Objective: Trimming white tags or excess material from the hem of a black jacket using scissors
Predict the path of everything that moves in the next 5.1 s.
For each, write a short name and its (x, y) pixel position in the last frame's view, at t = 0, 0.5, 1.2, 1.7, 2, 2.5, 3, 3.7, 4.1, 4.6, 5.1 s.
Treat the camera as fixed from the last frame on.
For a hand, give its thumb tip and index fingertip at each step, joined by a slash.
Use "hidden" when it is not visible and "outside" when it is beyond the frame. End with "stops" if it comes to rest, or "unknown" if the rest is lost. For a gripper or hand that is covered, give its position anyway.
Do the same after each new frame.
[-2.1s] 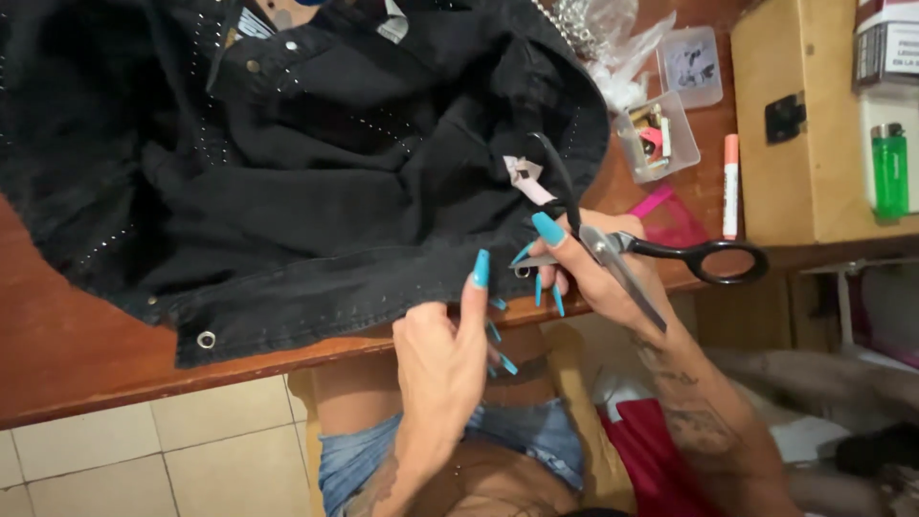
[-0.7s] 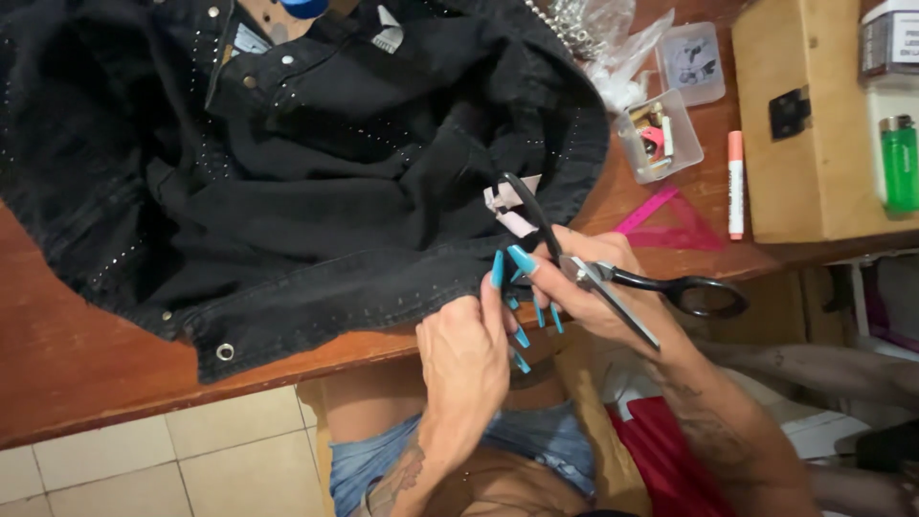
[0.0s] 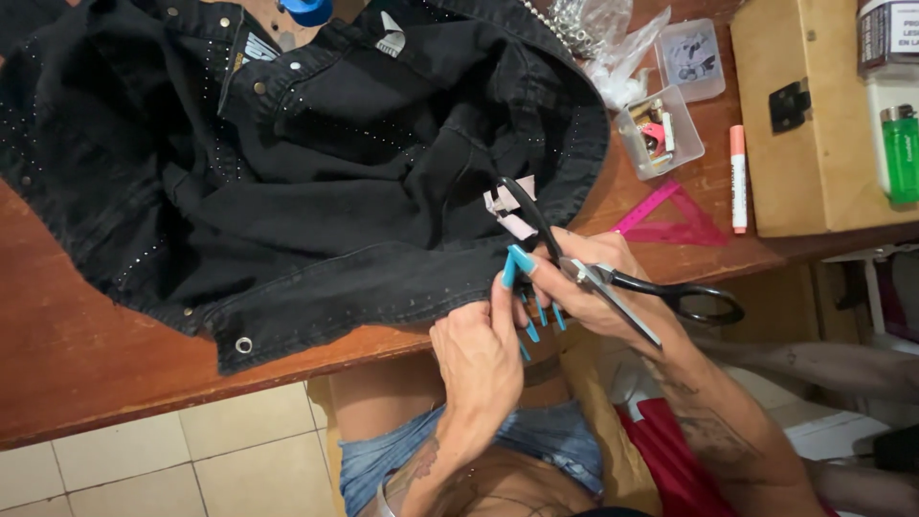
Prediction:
black-handled scissors: (587, 274) (587, 279) (596, 265) (579, 281) (577, 282) (581, 279) (491, 268) (451, 239) (453, 240) (495, 240) (537, 242)
black studded denim jacket: (316, 172) (314, 175) (317, 174) (311, 178) (309, 179) (309, 176) (290, 179) (273, 168) (277, 167) (264, 163) (273, 164)
left hand: (505, 278)/(524, 334) (509, 276)/(528, 327) (511, 276)/(488, 321) (505, 269)/(500, 319) (506, 269)/(503, 317) (505, 275)/(497, 322) (425, 267)/(414, 254) (395, 241)/(399, 271) (396, 236)/(398, 259) (386, 249)/(405, 306) (422, 234)/(419, 287)
right hand: (525, 260)/(535, 277) (525, 265)/(537, 292) (527, 250)/(542, 289) (521, 257)/(534, 298) (518, 257)/(528, 295) (520, 261)/(529, 299) (431, 256)/(455, 291) (392, 228)/(412, 260) (391, 229)/(412, 261) (437, 231)/(450, 269) (467, 228)/(473, 266)

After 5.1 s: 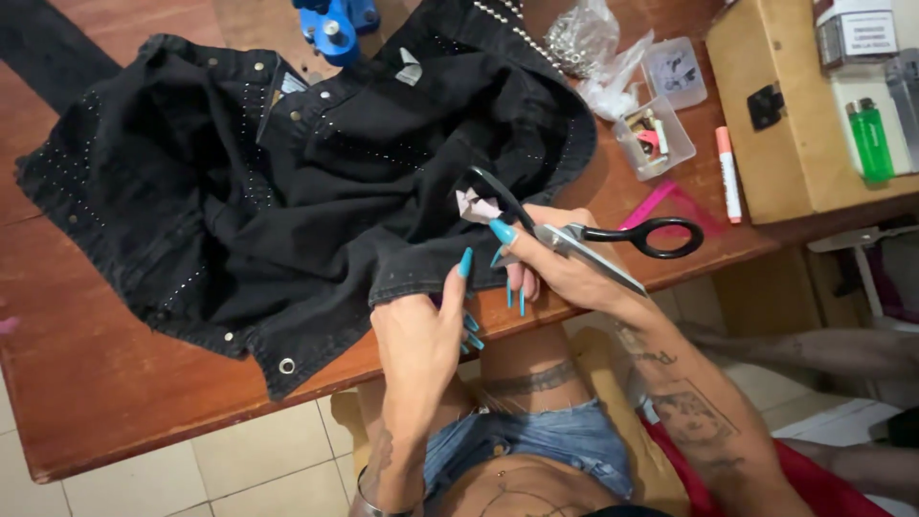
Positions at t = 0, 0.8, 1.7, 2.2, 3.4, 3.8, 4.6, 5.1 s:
black-handled scissors: (563, 238) (538, 242) (536, 254) (532, 258) (532, 259) (537, 254) (533, 261) (545, 250)
left hand: (457, 240)/(455, 290) (449, 245)/(442, 281) (470, 255)/(452, 250) (474, 259)/(458, 256) (471, 249)/(454, 248) (468, 252)/(451, 269) (472, 266)/(464, 270) (435, 260)/(418, 259)
right hand: (498, 231)/(506, 265) (476, 234)/(492, 266) (476, 243)/(493, 278) (474, 245)/(491, 283) (473, 247)/(491, 283) (477, 243)/(493, 276) (472, 250)/(492, 281) (484, 238)/(500, 270)

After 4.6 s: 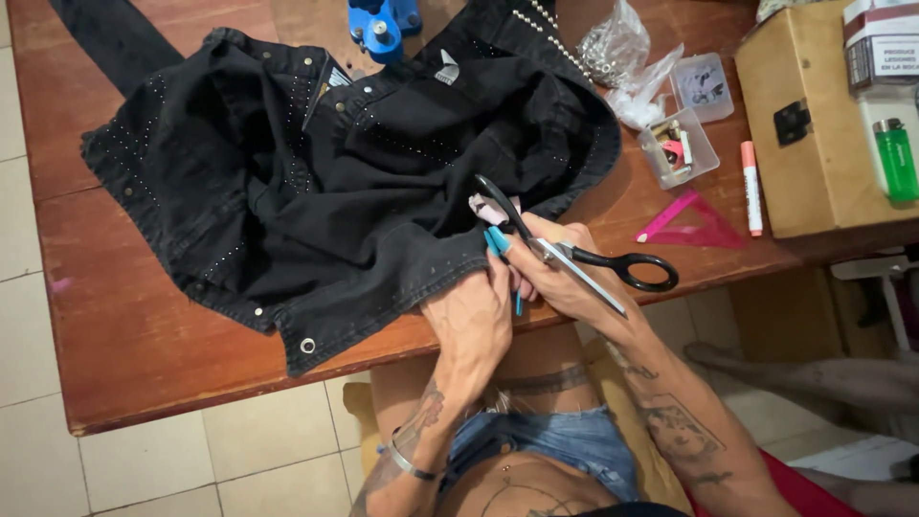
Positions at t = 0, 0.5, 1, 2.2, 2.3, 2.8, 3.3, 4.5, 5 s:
black-handled scissors: (556, 253) (568, 244) (572, 236) (544, 243) (544, 243) (544, 257) (543, 259) (582, 254) (555, 258)
left hand: (495, 257)/(486, 262) (462, 247)/(445, 247) (465, 233)/(443, 252) (461, 254)/(462, 306) (461, 252)/(462, 306) (466, 243)/(454, 281) (480, 242)/(466, 265) (461, 254)/(437, 290) (469, 250)/(442, 300)
right hand: (498, 238)/(514, 269) (509, 230)/(522, 261) (511, 223)/(522, 259) (485, 230)/(498, 265) (485, 231)/(498, 264) (488, 241)/(498, 268) (485, 242)/(499, 275) (519, 236)/(529, 274) (495, 243)/(509, 281)

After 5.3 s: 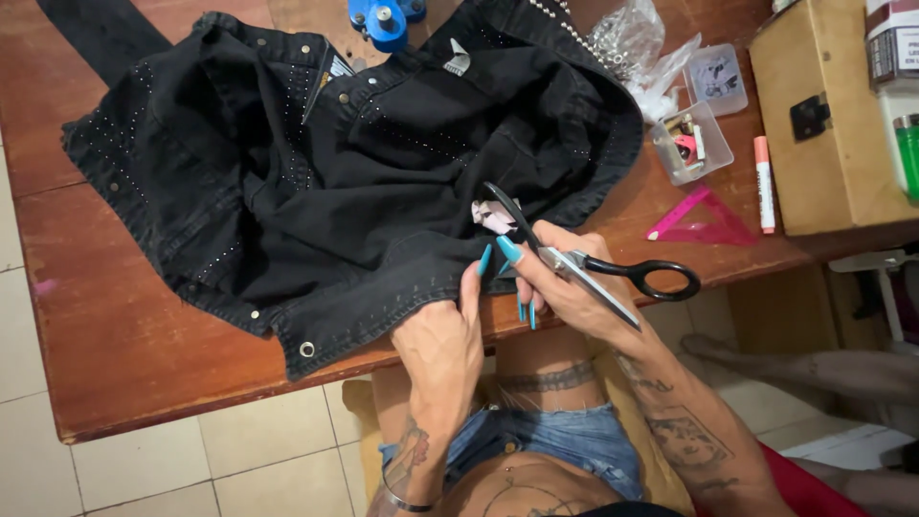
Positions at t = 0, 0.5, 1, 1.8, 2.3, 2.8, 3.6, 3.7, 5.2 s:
black-handled scissors: (566, 263) (563, 273) (561, 277) (557, 275) (563, 282) (562, 283) (562, 279) (562, 276) (568, 262)
left hand: (483, 242)/(452, 294) (493, 264)/(474, 316) (497, 254)/(484, 286) (498, 265)/(485, 278) (499, 247)/(484, 292) (491, 255)/(484, 283) (498, 270)/(488, 320) (493, 267)/(487, 317) (487, 284)/(470, 303)

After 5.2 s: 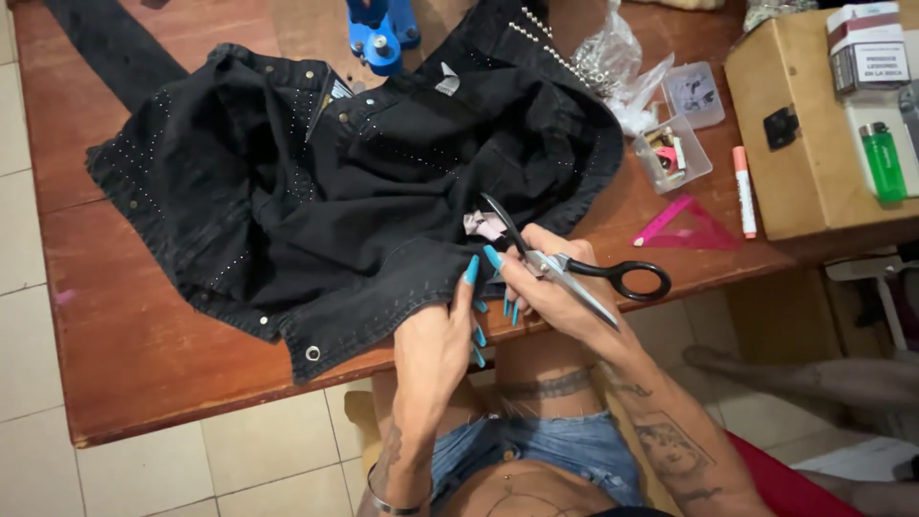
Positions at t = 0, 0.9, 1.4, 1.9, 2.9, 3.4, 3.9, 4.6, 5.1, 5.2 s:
black-handled scissors: (551, 266) (550, 276) (547, 278) (548, 280) (581, 260) (560, 258) (550, 261) (541, 278) stops
left hand: (478, 289)/(464, 309) (494, 291)/(471, 285) (493, 297)/(471, 280) (497, 296)/(474, 279) (467, 272)/(450, 255) (470, 280)/(450, 259) (470, 288)/(451, 266) (478, 300)/(461, 279) (477, 301)/(467, 277) (477, 286)/(460, 270)
right hand: (501, 258)/(509, 272) (495, 266)/(516, 293) (495, 264)/(518, 293) (496, 267)/(518, 299) (525, 233)/(527, 262) (501, 244)/(515, 275) (492, 257)/(509, 289) (485, 271)/(503, 293) stops

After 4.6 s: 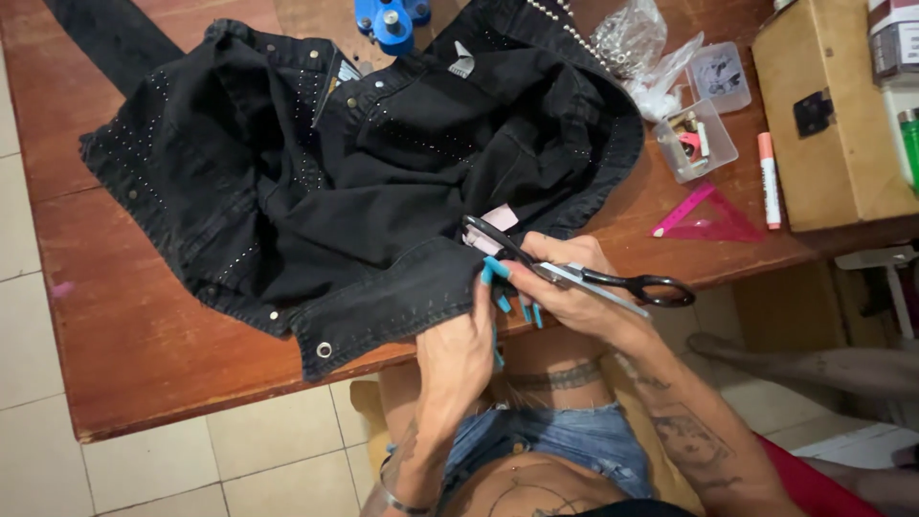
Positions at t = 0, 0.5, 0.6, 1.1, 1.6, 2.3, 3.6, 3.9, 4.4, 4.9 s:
black-handled scissors: (561, 273) (561, 274) (563, 277) (562, 275) (559, 279) (596, 257) (568, 271) (569, 276) stops
left hand: (494, 294)/(476, 273) (493, 295)/(483, 271) (494, 280)/(475, 263) (488, 267)/(475, 262) (489, 269)/(476, 267) (488, 280)/(488, 333) (479, 264)/(459, 270) (501, 275)/(488, 322) (500, 277)/(489, 303) (493, 273)/(487, 312)
right hand: (503, 265)/(521, 288) (500, 273)/(521, 294) (504, 271)/(523, 293) (503, 267)/(522, 294) (499, 268)/(521, 294) (529, 248)/(542, 285) (509, 265)/(527, 295) (510, 267)/(529, 294) (512, 274)/(532, 297) (505, 274)/(524, 300)

